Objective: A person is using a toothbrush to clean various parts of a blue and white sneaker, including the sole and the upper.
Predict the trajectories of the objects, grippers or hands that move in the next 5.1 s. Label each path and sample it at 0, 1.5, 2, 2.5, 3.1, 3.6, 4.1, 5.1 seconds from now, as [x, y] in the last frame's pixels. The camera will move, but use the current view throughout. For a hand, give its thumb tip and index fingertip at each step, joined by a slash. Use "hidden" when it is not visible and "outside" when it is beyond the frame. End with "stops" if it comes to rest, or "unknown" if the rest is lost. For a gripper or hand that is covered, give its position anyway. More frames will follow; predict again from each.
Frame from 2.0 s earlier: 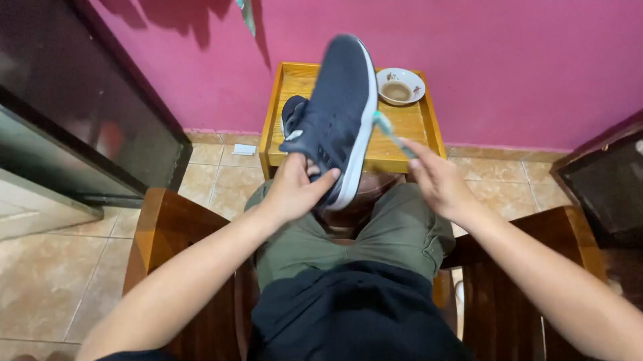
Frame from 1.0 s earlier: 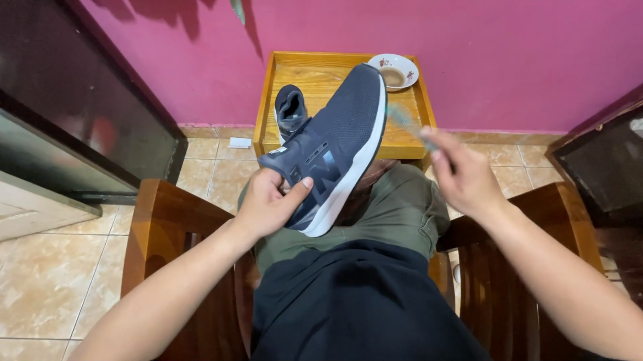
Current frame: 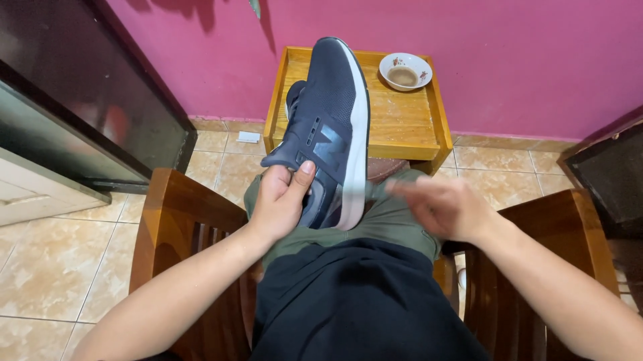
blue and white sneaker: [327, 133] [358, 148] [354, 139] [362, 124] [331, 150] [336, 157] [340, 157] [328, 153]
teal toothbrush: [372, 191] [373, 183] [373, 179] [375, 186] [376, 163] [374, 170] [412, 132] [381, 162]
left hand: [313, 158]/[319, 176] [329, 186]/[331, 193] [336, 184]/[337, 184] [342, 190]/[338, 184] [323, 198]/[320, 198] [326, 204]/[326, 201] [324, 201]/[320, 201] [318, 197]/[317, 195]
right hand: [412, 200]/[388, 193] [391, 196]/[380, 182] [397, 192]/[382, 178] [395, 195]/[388, 181] [396, 188]/[385, 166] [401, 188]/[385, 171] [436, 162]/[429, 139] [405, 183]/[396, 166]

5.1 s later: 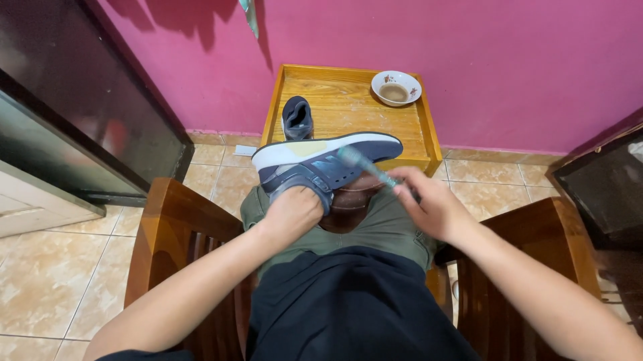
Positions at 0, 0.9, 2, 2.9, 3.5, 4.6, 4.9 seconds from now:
blue and white sneaker: [323, 163] [343, 181] [359, 203] [349, 185] [331, 175] [333, 176] [345, 144]
teal toothbrush: [374, 171] [350, 197] [469, 146] [480, 125] [404, 99] [417, 91] [434, 87]
left hand: [314, 206]/[313, 204] [330, 218]/[326, 221] [339, 172]/[341, 197] [352, 207]/[362, 153] [335, 193]/[337, 174] [363, 155]/[370, 114] [351, 126]/[332, 109]
right hand: [397, 191]/[388, 175] [382, 208]/[367, 195] [399, 214]/[428, 173] [431, 145]/[451, 156] [365, 148]/[380, 130] [360, 130]/[387, 132] [411, 108]/[416, 115]

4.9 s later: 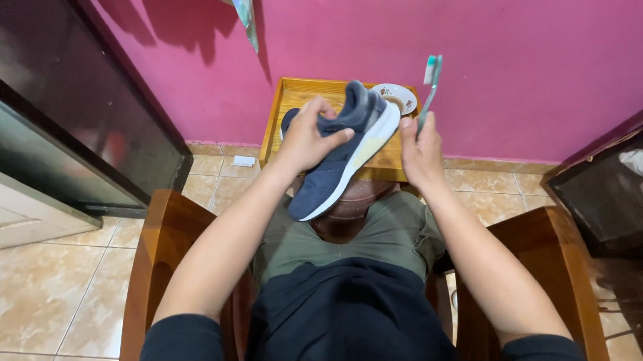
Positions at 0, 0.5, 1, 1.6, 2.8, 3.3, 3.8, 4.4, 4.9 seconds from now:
blue and white sneaker: [344, 153] [358, 187] [359, 182] [355, 127] [343, 118] [342, 121] [344, 121] [344, 124] [350, 120]
teal toothbrush: [429, 98] [407, 141] [420, 132] [437, 107] [458, 113] [442, 172] [471, 153] [453, 154] [417, 115]
left hand: [349, 136]/[331, 119] [352, 172]/[305, 103] [357, 195]/[345, 135] [344, 175]/[307, 158] [337, 161]/[300, 144] [336, 161]/[302, 142] [337, 162]/[303, 142] [337, 165]/[304, 145] [331, 162]/[300, 141]
right hand: [407, 118]/[413, 126] [369, 194]/[386, 170] [379, 196]/[409, 148] [449, 132]/[444, 135] [456, 143]/[457, 130] [438, 187]/[442, 183] [457, 183]/[465, 172] [447, 184]/[451, 176] [429, 144]/[425, 126]

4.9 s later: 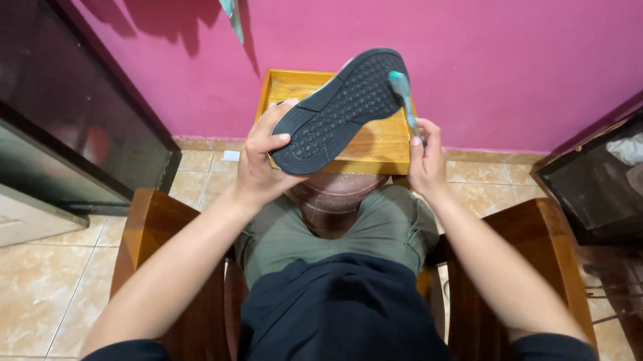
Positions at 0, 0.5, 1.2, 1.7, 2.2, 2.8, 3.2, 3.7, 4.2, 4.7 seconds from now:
blue and white sneaker: [339, 112] [323, 139] [333, 151] [327, 149] [327, 151] [340, 159] [333, 162] [333, 160] [341, 153] [341, 146]
teal toothbrush: [408, 106] [402, 120] [456, 96] [330, 188] [338, 173] [346, 183] [366, 147] [328, 206] [339, 183] [349, 177]
left hand: [320, 157]/[287, 135] [310, 193]/[261, 176] [304, 213]/[267, 197] [310, 198]/[268, 183] [311, 198]/[283, 180] [330, 204]/[289, 168] [326, 203]/[287, 164] [327, 202]/[290, 154] [330, 197]/[295, 138] [329, 192]/[293, 137]
right hand: [420, 136]/[416, 118] [409, 166]/[406, 145] [451, 139]/[449, 122] [369, 220]/[361, 202] [371, 211]/[362, 188] [375, 214]/[369, 200] [391, 190]/[384, 171] [371, 226]/[356, 210] [376, 208]/[363, 192] [379, 205]/[370, 186]

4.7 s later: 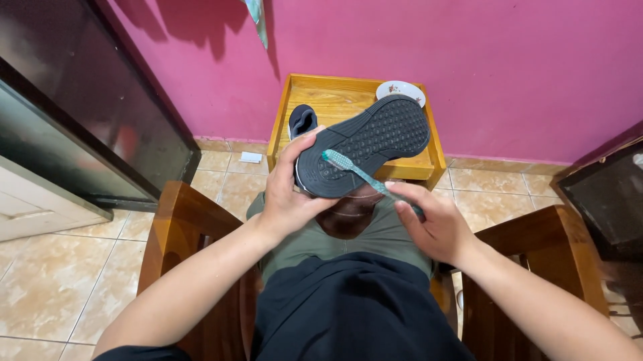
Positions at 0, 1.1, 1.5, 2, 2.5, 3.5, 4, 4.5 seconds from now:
blue and white sneaker: [360, 146] [348, 131] [342, 131] [343, 134] [340, 136] [336, 173] [329, 194] [333, 199]
teal toothbrush: [366, 178] [384, 154] [363, 173] [372, 166] [386, 154] [369, 176] [381, 174] [380, 181]
left hand: [346, 190]/[315, 137] [337, 175]/[297, 132] [340, 175]/[287, 128] [338, 178]/[283, 131] [336, 182]/[284, 136] [336, 204]/[338, 142] [328, 219]/[339, 162] [336, 220]/[346, 164]
right hand: [394, 206]/[386, 187] [406, 191]/[404, 172] [385, 202]/[379, 181] [389, 204]/[387, 182] [402, 189]/[402, 168] [401, 191]/[390, 174] [414, 188]/[405, 178] [411, 193]/[402, 185]

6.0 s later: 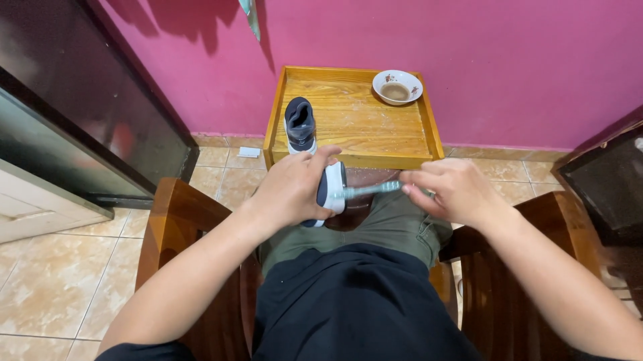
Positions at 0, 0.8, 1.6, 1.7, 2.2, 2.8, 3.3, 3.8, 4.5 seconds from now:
blue and white sneaker: [330, 191] [330, 195] [331, 195] [332, 194] [341, 175] [350, 166] [345, 174] [349, 168] [361, 180]
teal toothbrush: [372, 189] [370, 185] [377, 180] [377, 187] [405, 171] [431, 133] [408, 136] [418, 129] [453, 131]
left hand: [328, 216]/[336, 153] [322, 220]/[343, 154] [333, 221]/[344, 152] [333, 219]/[341, 151] [350, 205]/[345, 131] [309, 245]/[299, 238] [296, 265]/[280, 251] [276, 259]/[254, 241] [355, 203]/[328, 122]
right hand: [406, 187]/[405, 182] [407, 190]/[405, 188] [414, 183]/[407, 179] [411, 190]/[411, 187] [362, 221]/[388, 182] [363, 190]/[404, 155] [354, 197]/[391, 160] [358, 189]/[397, 152] [385, 194]/[417, 163]

